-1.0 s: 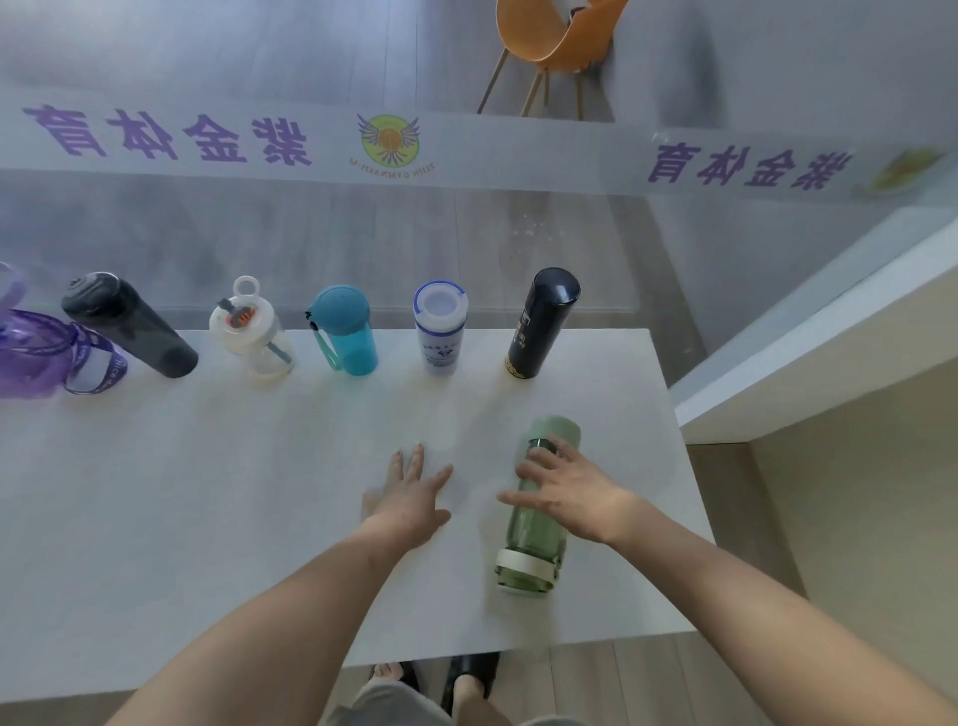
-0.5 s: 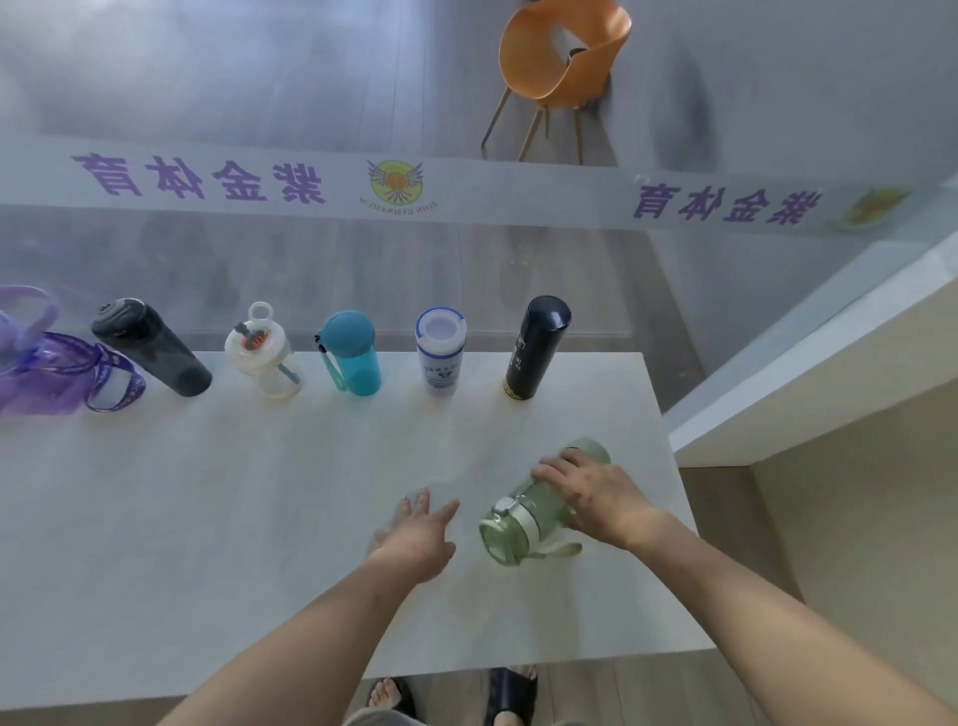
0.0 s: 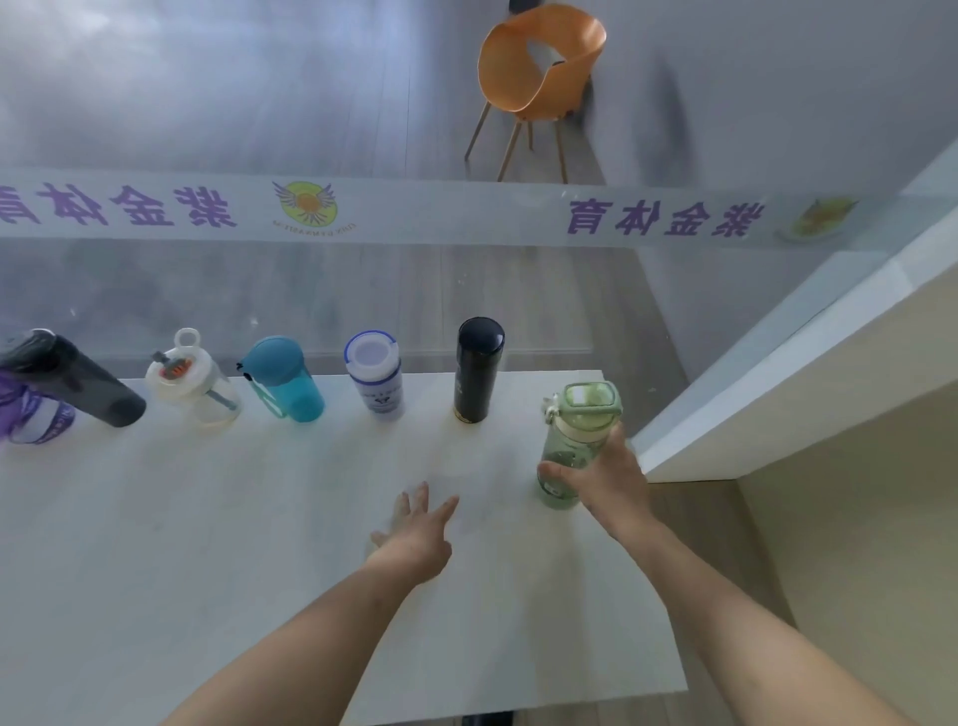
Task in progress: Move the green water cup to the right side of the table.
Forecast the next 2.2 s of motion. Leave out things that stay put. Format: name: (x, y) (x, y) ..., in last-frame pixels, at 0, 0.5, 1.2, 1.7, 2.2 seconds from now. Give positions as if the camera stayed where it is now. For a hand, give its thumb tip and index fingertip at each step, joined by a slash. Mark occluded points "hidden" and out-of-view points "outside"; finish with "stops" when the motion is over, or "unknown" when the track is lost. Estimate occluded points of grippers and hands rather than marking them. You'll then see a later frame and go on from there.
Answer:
green water bottle: (575, 443) (580, 439) (581, 381) (583, 369) (584, 366)
left hand: (435, 540)/(454, 492) (472, 563)/(467, 486) stops
right hand: (535, 465)/(593, 433) (546, 460)/(586, 430) (550, 410)/(595, 384) (554, 394)/(595, 376) (555, 392)/(595, 378)

